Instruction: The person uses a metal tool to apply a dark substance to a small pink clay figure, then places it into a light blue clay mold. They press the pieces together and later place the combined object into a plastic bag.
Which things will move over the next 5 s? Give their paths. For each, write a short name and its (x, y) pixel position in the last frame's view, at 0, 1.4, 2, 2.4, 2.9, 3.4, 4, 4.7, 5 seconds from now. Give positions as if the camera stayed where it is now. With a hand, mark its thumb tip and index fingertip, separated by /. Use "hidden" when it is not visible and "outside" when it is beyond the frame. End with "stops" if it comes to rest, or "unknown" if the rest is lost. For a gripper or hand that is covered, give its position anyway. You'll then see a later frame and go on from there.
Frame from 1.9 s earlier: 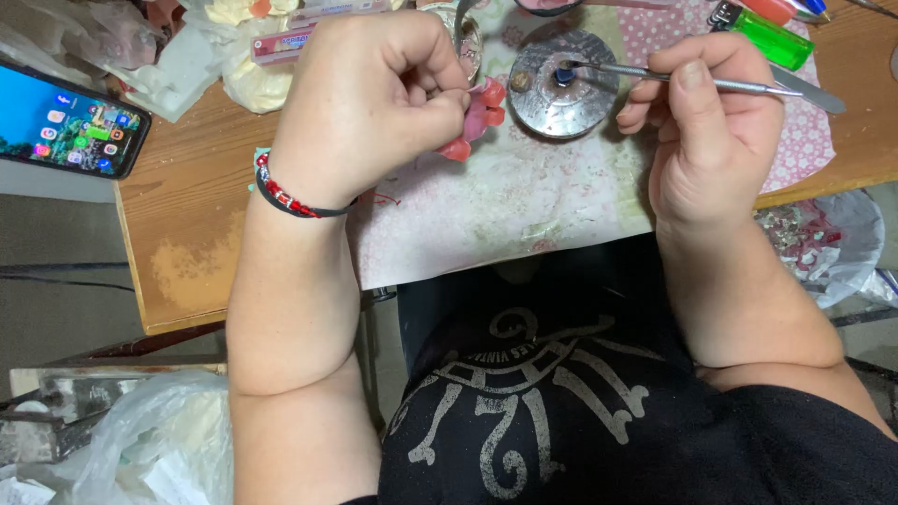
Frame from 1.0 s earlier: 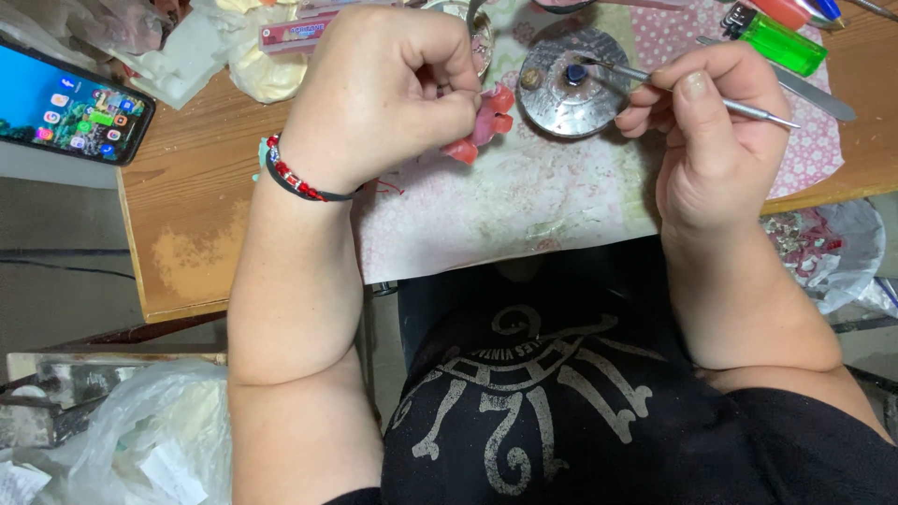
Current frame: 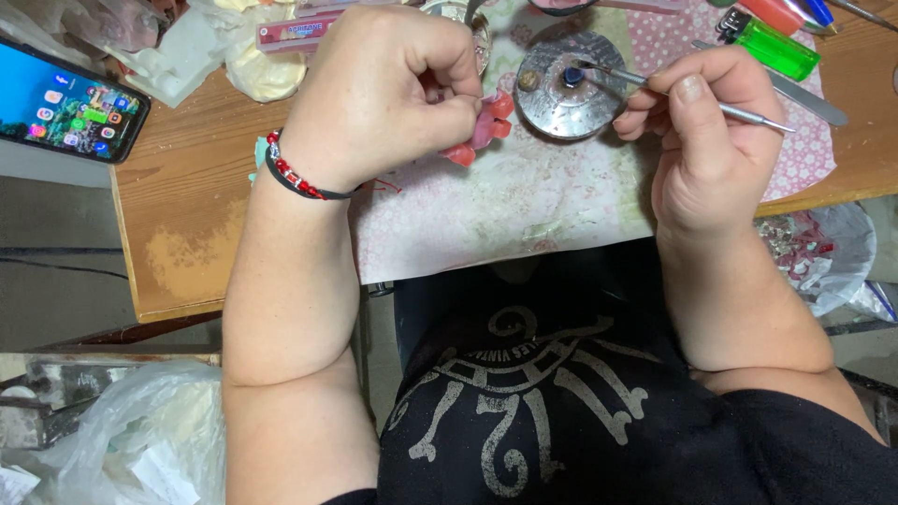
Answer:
pink and red wax dental plate: (480, 129) (496, 137) stops
metal sculpting tool: (685, 98) (653, 153) (638, 153) (645, 149) (648, 146) (649, 154) (646, 155) stops
left hand: (462, 111)/(453, 112) (485, 121)/(473, 120) (490, 127)/(477, 124) (497, 130)/(479, 126) (503, 130)/(480, 129) (489, 126)/(479, 128) (494, 126)/(480, 126) (485, 126)/(477, 127) (483, 128)/(474, 127)
right hand: (681, 77)/(662, 84) (646, 150)/(623, 133) (633, 155)/(612, 138) (639, 147)/(621, 132) (641, 141)/(623, 125) (641, 155)/(623, 138) (639, 155)/(619, 139) stops

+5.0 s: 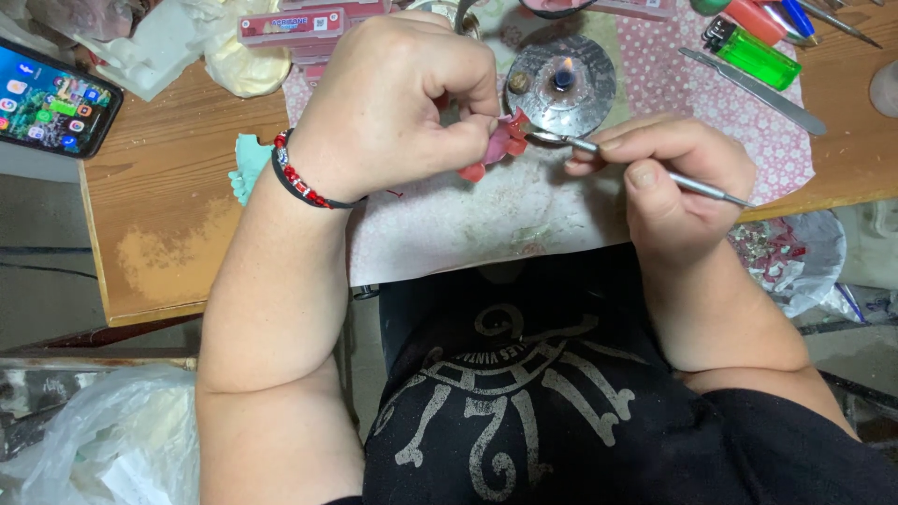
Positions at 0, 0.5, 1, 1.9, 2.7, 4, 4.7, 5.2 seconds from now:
pink and red wax dental plate: (495, 144) (497, 147) (496, 149) (493, 143) (491, 142) (487, 123) (473, 122) (472, 122)
metal sculpting tool: (637, 167) (625, 167) (634, 156) (699, 21) (720, 83) (655, 114) stops
left hand: (477, 130)/(468, 129) (486, 132)/(470, 131) (489, 134)/(471, 134) (483, 128)/(469, 125) (478, 115)/(473, 123) (449, 119)/(442, 128) (436, 112)/(435, 121) (445, 108)/(458, 111)
right hand: (632, 165)/(611, 148) (619, 169)/(596, 150) (629, 155)/(609, 136) (676, 12)/(646, 10) (709, 72)/(701, 58) (642, 100)/(623, 94) stops

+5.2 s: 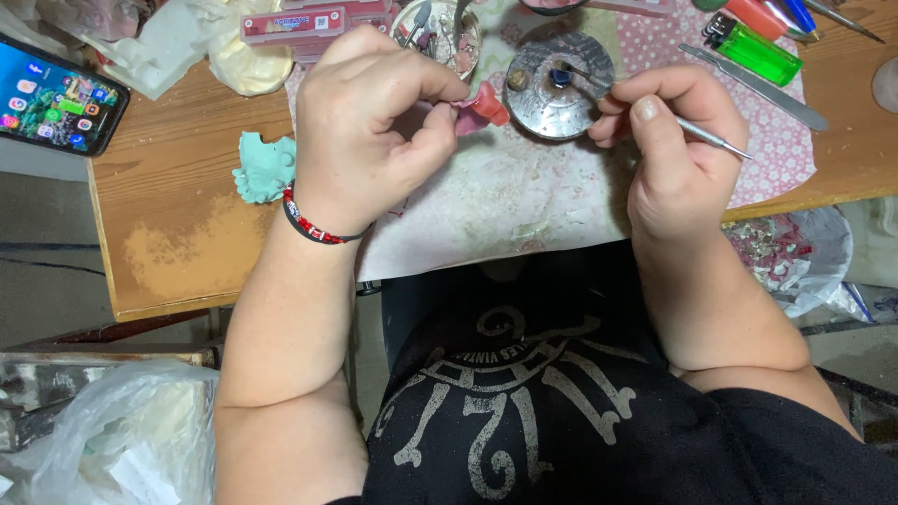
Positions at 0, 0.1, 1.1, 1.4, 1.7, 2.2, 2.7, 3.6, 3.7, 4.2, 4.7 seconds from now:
pink and red wax dental plate: (470, 115) (470, 113) (464, 110) (463, 101) (465, 95) (478, 119) stops
metal sculpting tool: (652, 109) (653, 109) (651, 108) (652, 108) (654, 108) (614, 149) stops
left hand: (443, 101)/(456, 103) (442, 96)/(454, 101) (454, 90)/(448, 84) (448, 81)/(440, 79) (448, 72)/(445, 80) (462, 92)/(465, 104) (461, 96)/(465, 104) (459, 91)/(463, 100) stops
right hand: (641, 97)/(625, 91) (640, 96)/(627, 91) (638, 95)/(623, 90) (639, 94)/(626, 88) (642, 95)/(627, 87) (607, 154)/(590, 128) (597, 162)/(580, 136) (594, 162)/(574, 137) (594, 156)/(575, 135) (597, 157)/(581, 130) (600, 157)/(581, 131)

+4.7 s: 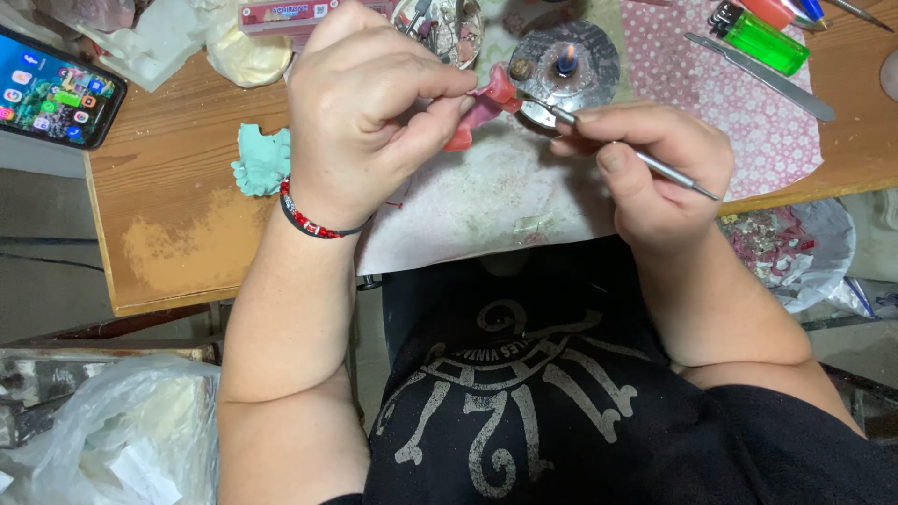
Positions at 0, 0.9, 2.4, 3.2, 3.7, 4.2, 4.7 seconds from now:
pink and red wax dental plate: (480, 109) (477, 109) (468, 98) (465, 103) (464, 95) (458, 88) (452, 81)
metal sculpting tool: (617, 146) (607, 153) (728, 35) (598, 142) (715, 19) (716, 35) (540, 188)
left hand: (464, 78)/(469, 89) (460, 77)/(466, 87) (450, 70)/(449, 84) (452, 73)/(449, 89) (445, 69)/(445, 81) (427, 65)/(433, 73) (422, 62)/(427, 62)
right hand: (607, 148)/(588, 122) (590, 157)/(574, 133) (706, 29)/(692, 9) (591, 144)/(573, 121) (687, 4)/outside (695, 22)/(688, 6) (530, 182)/(542, 190)

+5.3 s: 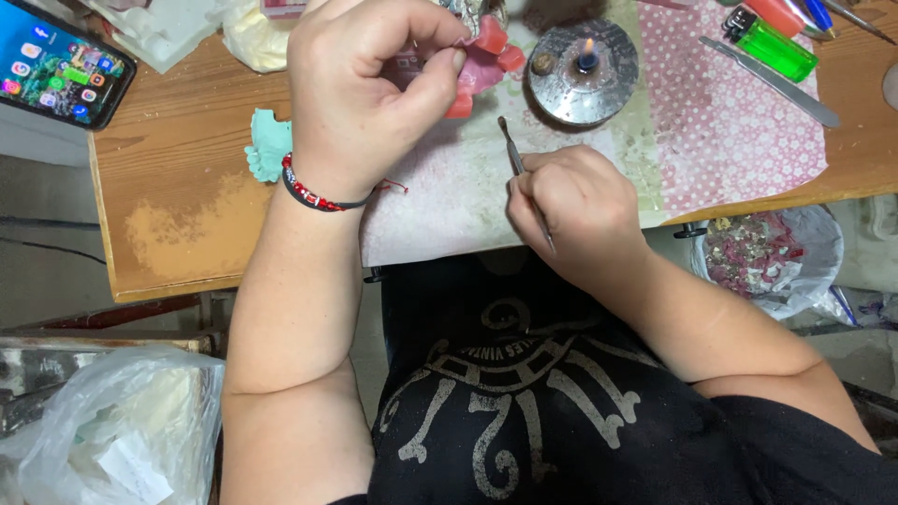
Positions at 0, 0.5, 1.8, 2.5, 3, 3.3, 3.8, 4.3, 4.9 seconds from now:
pink and red wax dental plate: (477, 69) (476, 67) (476, 60) (461, 61) (475, 61) (500, 68) (501, 59) (534, 86) (542, 153)
metal sculpting tool: (528, 185) (532, 183) (519, 182) (707, 44) (747, 82) (615, 112) (606, 104) (644, 108) (658, 119)
left hand: (449, 50)/(456, 52) (448, 47)/(455, 47) (439, 43)/(450, 43) (427, 42)/(434, 42) (449, 51)/(441, 41) (477, 64)/(454, 59) (478, 66)/(450, 65) (504, 98)/(477, 103) (526, 138)/(562, 128)
right hand: (520, 175)/(531, 195) (524, 172)/(539, 192) (517, 181)/(529, 200) (668, 37)/(691, 22) (726, 53)/(696, 37) (519, 171)/(577, 149) (511, 147)/(580, 134) (537, 142)/(617, 130) (564, 154)/(623, 159)

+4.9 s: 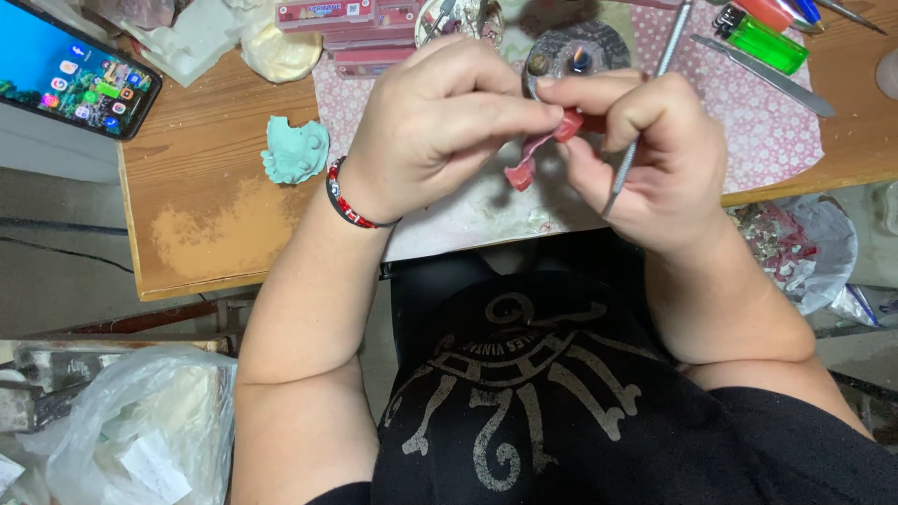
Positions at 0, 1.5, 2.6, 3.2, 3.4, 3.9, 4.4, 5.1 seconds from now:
pink and red wax dental plate: (540, 142) (512, 122) (513, 66) (517, 68) (518, 70) (517, 68) (517, 67) (519, 77)
metal sculpting tool: (648, 105) (702, 86) (695, 63) (700, 64) (701, 64) (703, 65) (701, 67) (647, 132)
left hand: (524, 127)/(558, 117) (526, 96)/(533, 91) (528, 57)/outside (529, 58)/(532, 44) (529, 52)/(532, 48) (528, 51)/(528, 51) (528, 50)/(525, 51) (535, 56)/(535, 36)
right hand: (562, 143)/(617, 145) (709, 103)/(697, 1) (686, 49)/(678, 46) (692, 55)/(684, 49) (692, 55)/(684, 49) (690, 60)/(686, 50) (688, 61)/(684, 52) (651, 139)/(627, 126)

